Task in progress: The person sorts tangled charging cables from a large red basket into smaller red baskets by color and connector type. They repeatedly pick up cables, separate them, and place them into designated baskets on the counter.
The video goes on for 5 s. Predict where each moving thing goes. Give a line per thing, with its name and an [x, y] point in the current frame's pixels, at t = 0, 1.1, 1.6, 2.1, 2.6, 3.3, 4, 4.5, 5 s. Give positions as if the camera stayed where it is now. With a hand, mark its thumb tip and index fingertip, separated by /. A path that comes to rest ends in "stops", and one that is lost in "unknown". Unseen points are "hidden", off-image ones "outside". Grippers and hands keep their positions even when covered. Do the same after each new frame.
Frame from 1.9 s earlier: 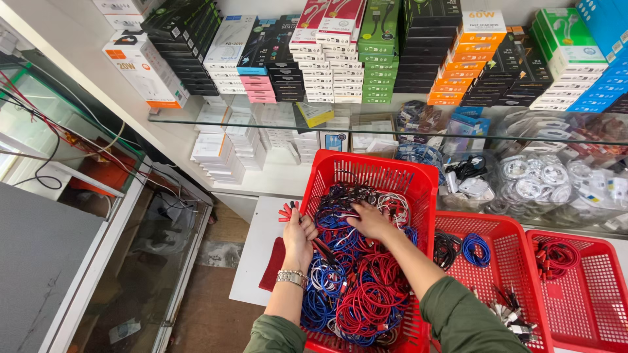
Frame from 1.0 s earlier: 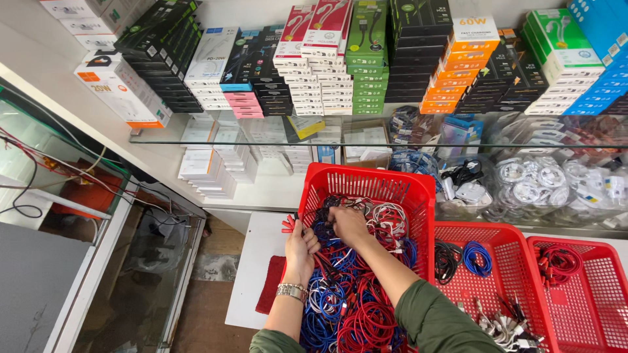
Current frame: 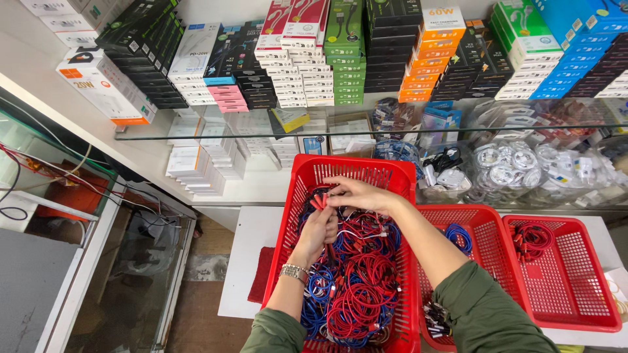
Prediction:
bundle of short red cables: [323, 218] [351, 217] [301, 249] [305, 251] [372, 246] [536, 269] [574, 277] [593, 277] [557, 257]
yellow rubber band: hidden hidden hidden hidden hidden hidden [584, 291] [620, 262] outside
left hand: [329, 205]/[332, 217] [351, 228]/[360, 236] [298, 223]/[305, 228] [305, 228]/[311, 233] [376, 246]/[382, 257] [549, 250]/[554, 264] [583, 259]/[585, 268] [612, 256]/[599, 265] [579, 258]/[571, 268]
right hand: [333, 201]/[328, 185] [338, 216]/[345, 214] [345, 262]/[345, 255] [340, 266]/[334, 249] [367, 235]/[369, 230] [581, 247]/[569, 244] [592, 300]/[592, 299] [626, 269]/[617, 271] outside/[624, 232]

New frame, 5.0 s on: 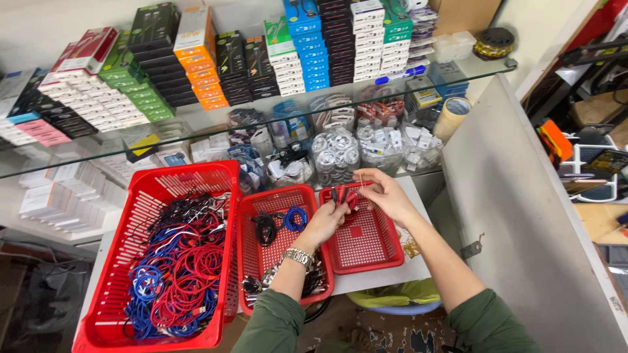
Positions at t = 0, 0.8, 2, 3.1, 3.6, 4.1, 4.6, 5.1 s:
bundle of short red cables: [337, 206] [308, 223] [314, 194] [308, 198] [291, 226] [287, 279] [290, 289] [290, 289]
yellow rubber band: [361, 184] [312, 211] [311, 198] [305, 199] hidden hidden hidden hidden
left hand: [348, 202]/[349, 213] [310, 213]/[312, 218] [310, 202]/[309, 200] [307, 205]/[301, 202] [279, 243]/[283, 234] [269, 289]/[270, 276] [265, 289]/[264, 284] [219, 266]/[222, 263]
right hand: [362, 190]/[356, 174] [316, 218]/[323, 221] [314, 201]/[318, 181] [303, 201]/[306, 191] [310, 209]/[306, 197] [309, 269]/[307, 260] [300, 253]/[305, 249] [240, 247]/[241, 245]

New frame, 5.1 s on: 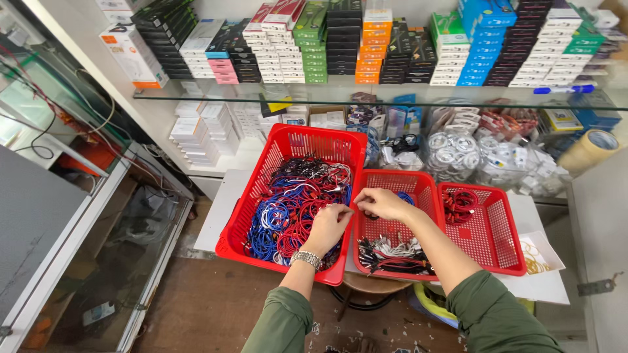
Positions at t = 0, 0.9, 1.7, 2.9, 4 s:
bundle of short black cables: hidden [307, 167] [298, 166] [278, 158] [296, 163]
left hand: [350, 214]/[350, 212] [286, 168]/[288, 169] [297, 154]/[308, 161] [266, 147]/[270, 150] [293, 172]/[291, 177]
right hand: [360, 205]/[358, 205] [328, 165]/[330, 164] [308, 168]/[302, 177] [332, 180]/[332, 186] [308, 154]/[307, 153]

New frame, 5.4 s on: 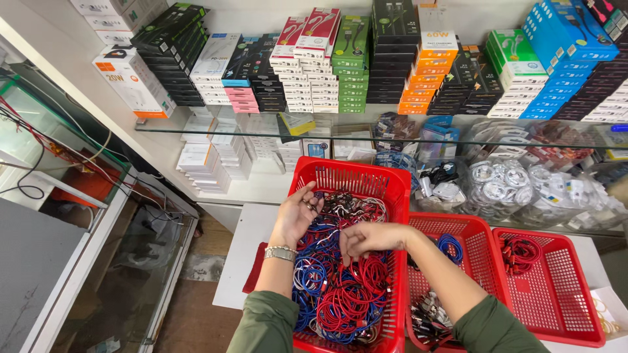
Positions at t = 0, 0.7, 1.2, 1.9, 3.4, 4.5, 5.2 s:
bundle of short black cables: [316, 206] [284, 200] [331, 213] [307, 219] [300, 192] [352, 201] [346, 213]
left hand: [305, 185]/[316, 183] [256, 185]/[263, 179] [326, 204]/[338, 207] [310, 216]/[318, 224] [294, 185]/[304, 183] [354, 203]/[365, 213] [355, 215]/[359, 228]
right hand: [349, 252]/[346, 254] [397, 225]/[391, 225] [338, 219]/[340, 206] [328, 197]/[325, 194] [394, 228]/[391, 229] [359, 202]/[357, 191] [348, 211]/[345, 209]

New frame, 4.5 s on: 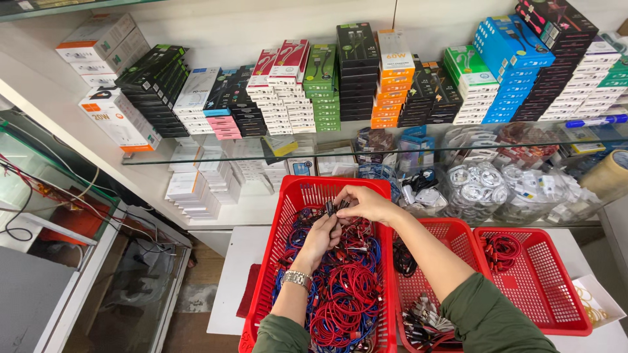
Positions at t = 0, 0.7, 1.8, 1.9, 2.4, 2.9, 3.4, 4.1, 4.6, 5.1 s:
bundle of short black cables: [332, 214] [329, 227] [282, 209] [286, 208] [277, 210] [242, 220] [327, 225] [322, 219] [300, 213] [274, 232]
left hand: [334, 215]/[345, 224] [337, 227]/[342, 239] [287, 206]/[293, 207] [290, 203]/[294, 208] [270, 202]/[282, 209] [233, 207]/[246, 212] [329, 216]/[334, 226] [326, 219]/[332, 231] [299, 207]/[302, 217] [275, 225]/[275, 234]
right hand: [338, 214]/[336, 204] [329, 224]/[327, 222] [297, 202]/[297, 211] [301, 207]/[304, 215] [311, 226]/[309, 235] [359, 227]/[355, 228] [332, 231]/[330, 227] [330, 212]/[329, 202] [301, 195]/[302, 200] [312, 222]/[313, 222]

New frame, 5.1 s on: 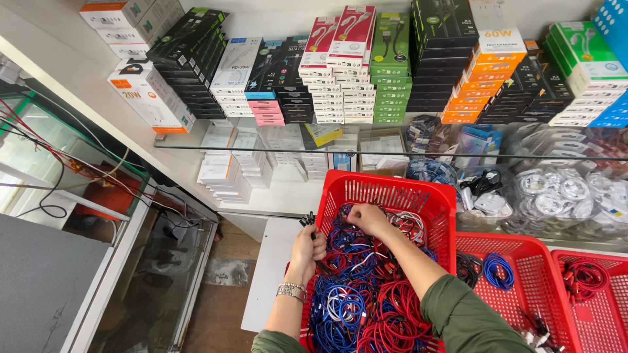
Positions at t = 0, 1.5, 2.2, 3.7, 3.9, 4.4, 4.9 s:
bundle of short black cables: [312, 231] [328, 213] [359, 223] [364, 222] [361, 222] [344, 212] [314, 221]
left hand: [314, 224]/[314, 234] [332, 202]/[340, 208] [363, 216]/[370, 224] [369, 221]/[376, 231] [364, 220]/[374, 230] [348, 222]/[352, 233] [318, 215]/[324, 224]
right hand: [350, 219]/[351, 219] [439, 290]/[428, 290] [381, 247]/[385, 243] [379, 217]/[379, 203] [375, 215]/[374, 200] [332, 220]/[336, 203] [350, 222]/[357, 220]

